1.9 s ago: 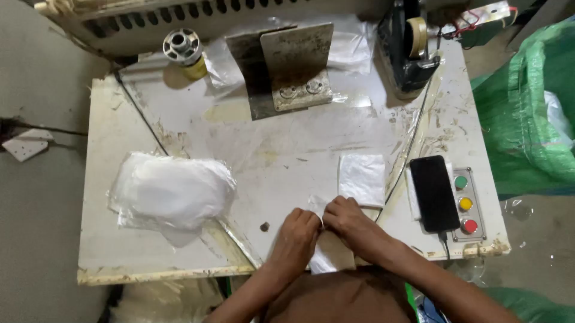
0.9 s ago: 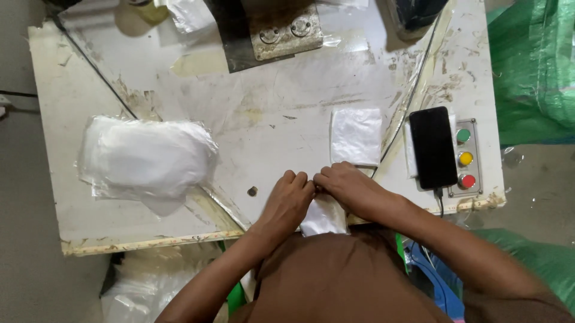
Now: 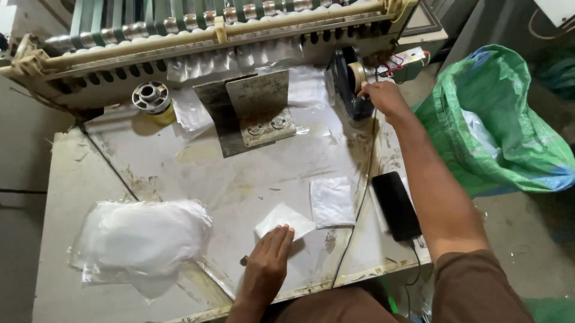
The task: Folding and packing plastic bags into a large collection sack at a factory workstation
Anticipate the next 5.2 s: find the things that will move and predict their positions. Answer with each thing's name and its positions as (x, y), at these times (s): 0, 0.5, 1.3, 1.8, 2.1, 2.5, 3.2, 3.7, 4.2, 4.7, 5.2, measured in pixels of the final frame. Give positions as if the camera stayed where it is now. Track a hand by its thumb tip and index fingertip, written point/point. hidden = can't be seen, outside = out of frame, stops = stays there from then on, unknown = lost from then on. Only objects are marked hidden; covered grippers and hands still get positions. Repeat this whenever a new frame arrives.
folded packet of plastic bags: (284, 224) (296, 220) (349, 227) (340, 197) (330, 204) (412, 147) hidden hidden hidden hidden hidden
folded packet of plastic bags: (332, 202) (332, 202) (332, 202) (332, 202) (330, 215) (408, 159) hidden hidden hidden hidden hidden
bundle of clear plastic bags: (193, 109) (193, 109) (193, 109) (193, 109) (193, 109) (193, 109) (193, 109) (193, 109) (193, 109) (193, 109) (294, 76)
bundle of clear plastic bags: (305, 88) (305, 88) (305, 88) (305, 88) (305, 88) (305, 88) (305, 88) (305, 88) (305, 88) (305, 74) (341, 61)
left hand: (281, 246)/(292, 229) (293, 240)/(304, 227) (330, 236)/(340, 231) (300, 171)/(298, 161) (327, 194)/(314, 189) (318, 188)/(315, 170) (265, 182)/(260, 171) (257, 185)/(252, 171) (257, 182)/(256, 170) (259, 180)/(259, 169) (262, 184)/(262, 176)
right hand: (362, 82)/(358, 97) (355, 134)/(353, 141) (340, 235)/(346, 217) (347, 197)/(363, 193) (332, 218)/(347, 189) (425, 169)/(425, 159) (364, 125)/(363, 108) (324, 64)/(308, 87) (313, 69)/(307, 86) (298, 60)/(299, 75) (320, 65)/(328, 78)

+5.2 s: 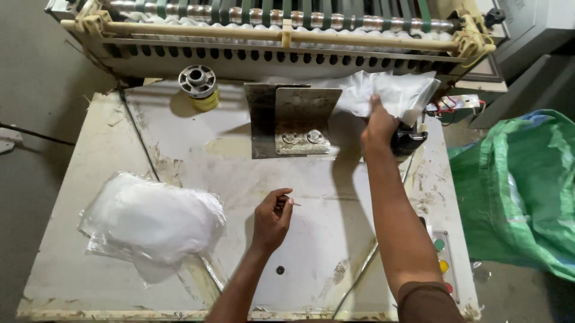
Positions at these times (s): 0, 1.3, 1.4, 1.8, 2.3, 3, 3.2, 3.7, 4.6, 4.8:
bundle of clear plastic bags: (346, 97) (264, 223) (263, 228) (257, 228) (248, 225) (196, 237) (189, 210) (292, 233) outside (303, 304)
bundle of clear plastic bags: (395, 92) (354, 220) (357, 219) (348, 223) (337, 225) (375, 214) (365, 193) (355, 212) stops
left hand: (289, 200)/(291, 191) (286, 238)/(261, 211) (337, 257)/(334, 223) (284, 230)/(280, 186) (270, 233)/(279, 223) (199, 236)/(197, 243) (183, 229)/(199, 215) (310, 235)/(288, 229) outside (276, 322)/outside
right hand: (374, 93)/(377, 106) (359, 220)/(364, 217) (360, 222)/(365, 215) (358, 243)/(365, 211) (337, 228)/(334, 218) (389, 207)/(388, 205) (375, 185)/(373, 189) (299, 272)/(305, 221) outside (339, 295)/(333, 261)

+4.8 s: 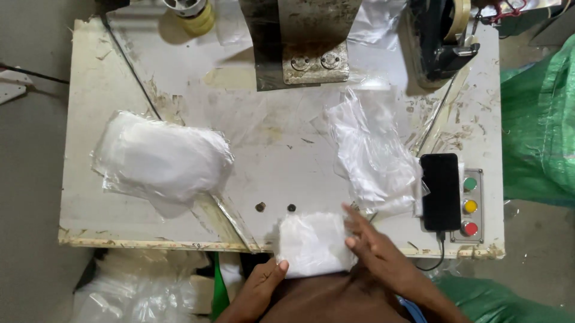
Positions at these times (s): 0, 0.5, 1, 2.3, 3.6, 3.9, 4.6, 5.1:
bundle of clear plastic bags: (314, 244) (317, 263) (315, 194) (333, 177) (310, 190) (303, 195) (306, 202) (318, 238)
left hand: (284, 262)/(289, 276) (302, 267)/(304, 247) (282, 200)/(291, 180) (257, 211)/(270, 178) (311, 202)/(296, 170) (305, 205)/(299, 174) (304, 203)/(282, 171) (314, 226)/(304, 222)
right hand: (347, 239)/(344, 204) (325, 241)/(308, 250) (320, 209)/(320, 195) (327, 202)/(332, 170) (327, 183)/(324, 169) (289, 224)/(293, 186) (317, 201)/(314, 176) (324, 221)/(321, 214)

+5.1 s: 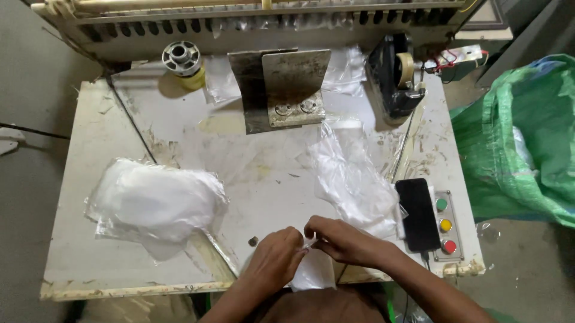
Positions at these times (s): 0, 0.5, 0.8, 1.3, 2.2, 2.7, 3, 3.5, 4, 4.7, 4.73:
bundle of clear plastic bags: (312, 266) (305, 246) (273, 197) (294, 222) (335, 245) (325, 234) stops
bundle of clear plastic bags: (355, 179) (355, 179) (355, 179) (355, 179) (355, 179) (350, 184) (347, 168) (316, 315) (303, 298) (297, 224) (294, 229)
left hand: (306, 251)/(297, 248) (300, 235)/(299, 224) (271, 221)/(280, 203) (289, 240)/(297, 226) (325, 236)/(321, 214) (313, 177)/(305, 173) (343, 181)/(319, 160) (295, 308)/(299, 303) (267, 287)/(291, 291) (278, 242)/(270, 223) (276, 241)/(270, 223)
right hand: (316, 245)/(312, 238) (301, 232)/(303, 223) (424, 83)/(435, 70) (426, 84)/(412, 94) (352, 192)/(377, 176) (348, 187)/(346, 167) (350, 177)/(345, 161) (335, 312)/(318, 303) (320, 289)/(297, 288) (304, 235)/(306, 226) (303, 240)/(306, 232)

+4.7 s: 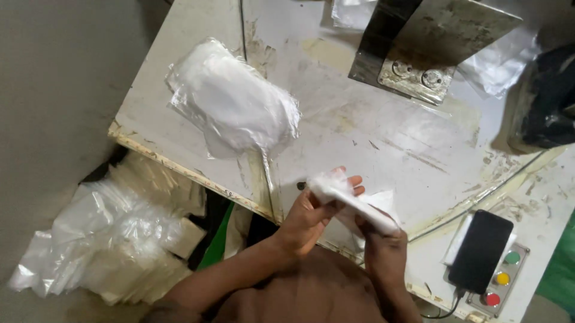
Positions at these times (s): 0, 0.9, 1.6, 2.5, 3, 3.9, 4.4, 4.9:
bundle of clear plastic bags: (354, 202) (384, 162) (378, 203) (354, 201) (361, 202) (351, 235) (363, 236) (389, 192)
left hand: (346, 208)/(344, 186) (256, 137)/(262, 135) (343, 195)/(352, 179) (355, 214)/(363, 180) (352, 218)/(360, 185) (350, 220)/(348, 209) (362, 218)/(376, 199) (355, 195)/(383, 187)
right hand: (361, 217)/(364, 211) (379, 173)/(393, 156) (389, 207)/(379, 196) (362, 194)/(356, 202) (337, 230)/(356, 195) (361, 216)/(360, 205) (382, 223)/(374, 222) outside

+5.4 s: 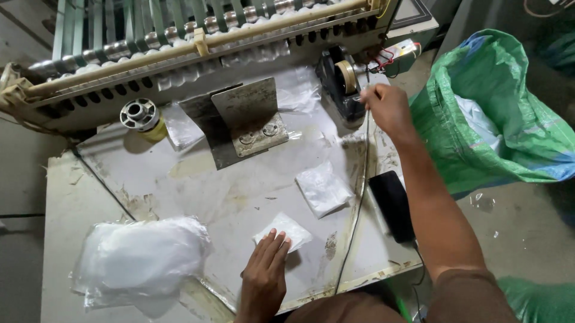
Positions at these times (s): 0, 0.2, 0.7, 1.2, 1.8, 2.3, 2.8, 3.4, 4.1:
bundle of clear plastic bags: (323, 188) (323, 188) (323, 188) (319, 206) outside hidden hidden hidden hidden
bundle of clear plastic bags: (282, 233) (292, 233) (323, 238) (319, 190) outside hidden hidden hidden hidden
left hand: (279, 256)/(289, 241) (285, 254)/(298, 242) (325, 248)/(332, 238) (318, 198)/(302, 176) (382, 263)/(413, 246) unknown
right hand: (364, 91)/(363, 105) (355, 132)/(358, 141) (338, 247)/(343, 242) (324, 205)/(336, 176) outside (431, 136)/(424, 131) (329, 166)/(320, 162) (318, 95)/(313, 106) (303, 86)/(290, 92)

